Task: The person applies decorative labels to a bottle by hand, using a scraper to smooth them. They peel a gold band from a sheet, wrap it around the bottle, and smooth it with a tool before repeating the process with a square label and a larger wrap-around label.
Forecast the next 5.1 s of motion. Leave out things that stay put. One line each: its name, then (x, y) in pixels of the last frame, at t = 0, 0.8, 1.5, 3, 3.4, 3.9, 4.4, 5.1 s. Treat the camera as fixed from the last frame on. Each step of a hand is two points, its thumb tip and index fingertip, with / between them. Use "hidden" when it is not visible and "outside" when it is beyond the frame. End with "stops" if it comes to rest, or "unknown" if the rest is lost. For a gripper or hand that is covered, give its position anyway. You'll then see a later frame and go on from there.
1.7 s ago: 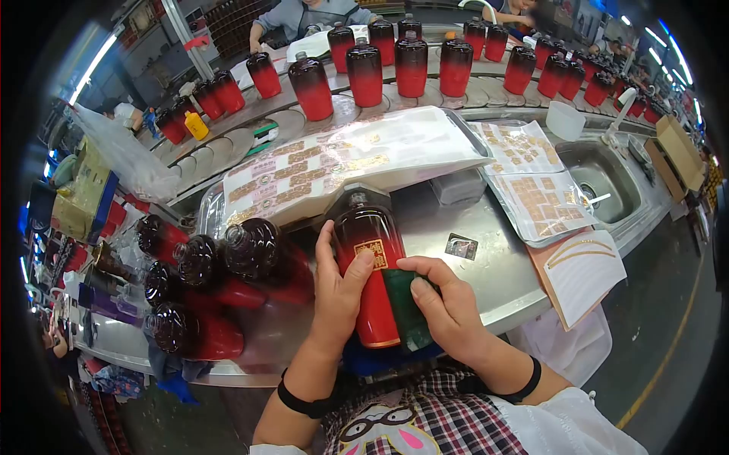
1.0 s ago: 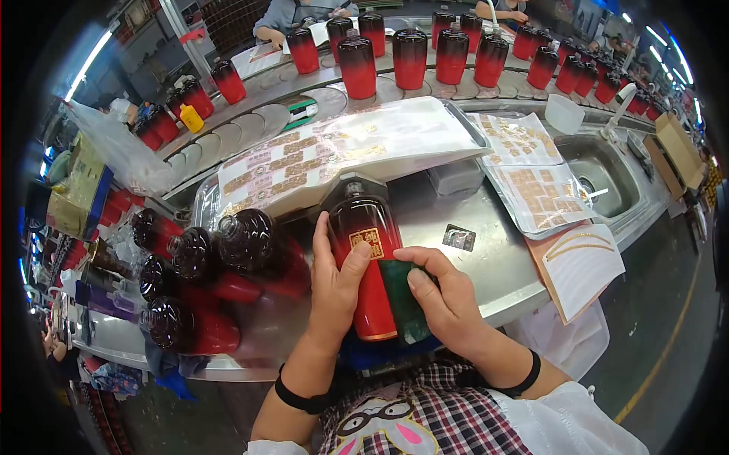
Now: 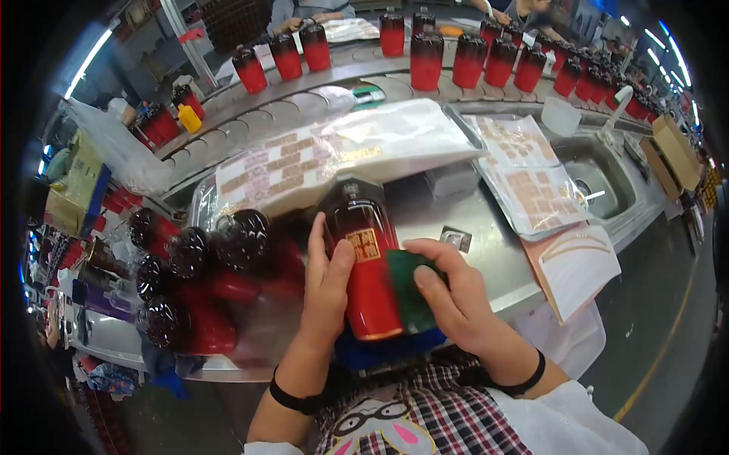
red-black bottle with square gold label: (364, 263) (366, 264) (363, 265) (362, 295) (248, 426) (218, 452) (231, 450) (234, 442)
green scraper card: (410, 291) (344, 192) (367, 232) (437, 264) (412, 300) hidden hidden hidden
left hand: (343, 241)/(328, 213) (344, 253)/(329, 218) (333, 270)/(308, 229) (353, 207)/(354, 215) (202, 443)/(185, 411) (202, 454)/outside (221, 454)/outside (225, 447)/(224, 453)
right hand: (421, 273)/(407, 248) (360, 194)/(353, 177) (368, 227)/(364, 209) (427, 253)/(431, 235) (419, 283)/(408, 264) (284, 385)/(254, 390) (278, 361)/(248, 350) (277, 358)/(245, 341)

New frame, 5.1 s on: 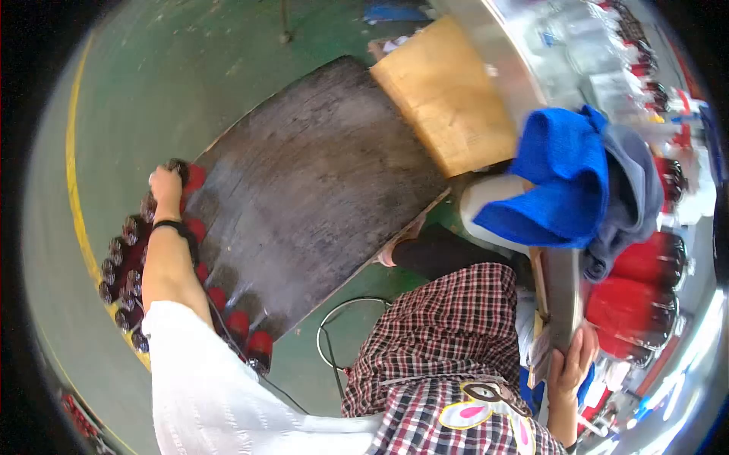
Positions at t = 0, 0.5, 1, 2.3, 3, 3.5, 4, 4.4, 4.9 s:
red-black bottle with large gold characters: (619, 323) (619, 323) (619, 323) (611, 321) (585, 361) (583, 356) (582, 356) (585, 359) (592, 353)
gold logo decal with two large characters: hidden hidden hidden hidden hidden hidden (574, 377) (598, 384) (599, 398)
left hand: (173, 168)/(160, 170) (498, 334)/(513, 313) (605, 287)/(652, 260) (611, 338)/(641, 296) (615, 357)/(610, 341) (607, 362)/(605, 329) (607, 364)/(600, 318) (609, 360)/(610, 328) (594, 397)/(597, 394)
right hand: (559, 351)/(578, 329) (521, 363)/(539, 347) (574, 415)/(587, 412) (613, 339)/(636, 318) (595, 375)/(601, 356) (576, 387)/(575, 383) (576, 374)/(575, 378) (594, 388)/(595, 388) (596, 407)/(600, 401)

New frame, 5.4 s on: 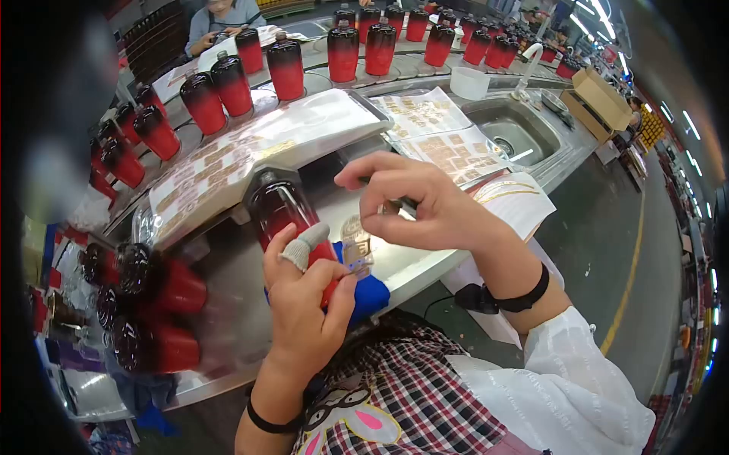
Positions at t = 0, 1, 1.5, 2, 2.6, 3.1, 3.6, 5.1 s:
green scraper card: (396, 205) hidden hidden (310, 189) (312, 188) (311, 186) (312, 188) hidden
red-black bottle with large gold characters: (292, 227) (296, 243) stops
gold logo decal with two large characters: (357, 247) (312, 234) (293, 229) (288, 227) (287, 223) stops
left hand: (346, 284)/(344, 271) (275, 247)/(260, 219) (271, 237)/(248, 216) (279, 238)/(248, 212) (285, 235)/(250, 212) stops
right hand: (373, 222)/(377, 220) (387, 108)/(393, 105) (293, 201)/(298, 195) (287, 198)/(293, 192) (287, 195)/(294, 191) (288, 193)/(293, 187) (288, 195)/(295, 191) (276, 192)/(288, 185)

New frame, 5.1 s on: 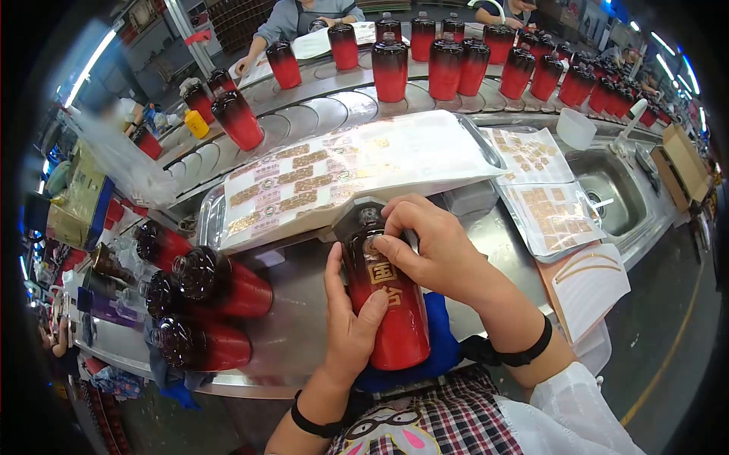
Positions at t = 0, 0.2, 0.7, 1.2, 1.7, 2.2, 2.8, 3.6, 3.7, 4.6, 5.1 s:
green scraper card: hidden hidden (437, 274) (444, 264) (451, 253) (425, 232) (431, 269) (427, 278) (428, 278) (430, 279) (422, 333)
gold logo decal with two large characters: (382, 273) (383, 273) (383, 273) (383, 272) (384, 272) (384, 272) (387, 270) (390, 263) (386, 257) (397, 270) (387, 268)
left hand: (381, 292)/(340, 246) (382, 291)/(342, 245) (335, 265)/(341, 242) (364, 236)/(356, 228) (368, 245)/(358, 228) (371, 248)/(350, 225) (372, 267)/(370, 222) (401, 284)/(404, 245) (404, 281)/(408, 246) (393, 254)/(396, 217) (361, 253)/(345, 208)
right hand: (381, 242)/(395, 235) (389, 232)/(396, 219) (409, 314)/(398, 268) (404, 313)/(396, 268) (438, 264)/(440, 229) (419, 218)/(427, 203) (427, 243)/(427, 235) (421, 258)/(423, 245) (421, 259)/(423, 245) (425, 257)/(428, 245) (410, 321)/(410, 310)

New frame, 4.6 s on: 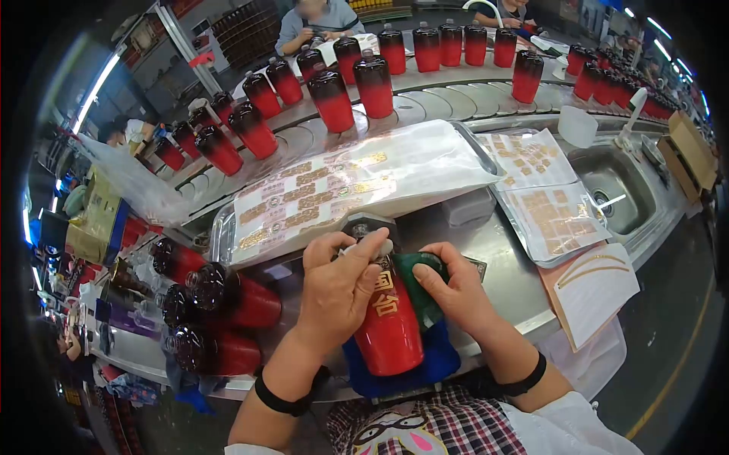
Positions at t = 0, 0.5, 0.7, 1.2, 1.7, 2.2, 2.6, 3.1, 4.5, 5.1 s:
green scraper card: (420, 289) (406, 341) (398, 368) (419, 304) (424, 307) hidden hidden hidden hidden hidden
gold logo decal with two large characters: (383, 282) (377, 279) (374, 281) (370, 285) stops
small gold text decal: hidden hidden hidden hidden hidden hidden hidden hidden (443, 121) (511, 134)
left hand: (378, 267)/(381, 233) (350, 266)/(336, 225) (348, 267)/(334, 226) (383, 338)/(384, 283) (378, 352)/(364, 300) (356, 349)/(335, 307) (350, 348)/(340, 308) (353, 344)/(342, 307) (355, 343)/(343, 306) (349, 348)/(343, 310)
right hand: (414, 268)/(420, 256) (393, 329)/(390, 319) (395, 381)/(386, 366) (412, 281)/(413, 277) (418, 286)/(420, 282) (558, 250)/(539, 235) (476, 192)/(462, 172) (462, 197)/(463, 192) (452, 121)/(453, 117) (517, 131)/(517, 130)

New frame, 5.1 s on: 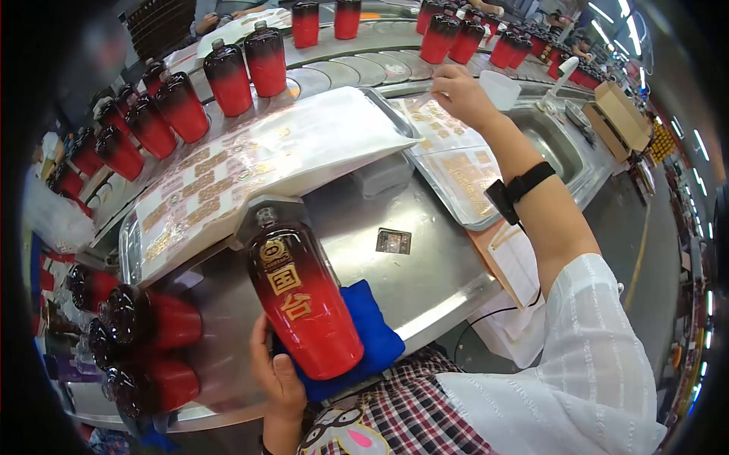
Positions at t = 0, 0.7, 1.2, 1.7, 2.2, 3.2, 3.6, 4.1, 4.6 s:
red-black bottle with large gold characters: (302, 298) (296, 307) (298, 316) (302, 299) (300, 305) stops
gold logo decal with two large characters: (284, 279) (275, 299) (281, 314) (285, 273) stops
small gold text decal: (428, 96) hidden hidden hidden (325, 352) stops
left hand: (279, 357)/(264, 312) (277, 360)/(261, 316) (272, 360)/(259, 318) (265, 349)/(261, 306) (311, 345)/(262, 300) (308, 363)/(265, 308) (304, 362)/(266, 308) (307, 365)/(266, 307) (300, 364)/(267, 307)
right hand: (435, 92)/(435, 91) (528, 168)/(526, 165) (527, 175)/(522, 169) (424, 238)/(420, 231) (367, 347)/(352, 341) (342, 346)/(357, 323) stops

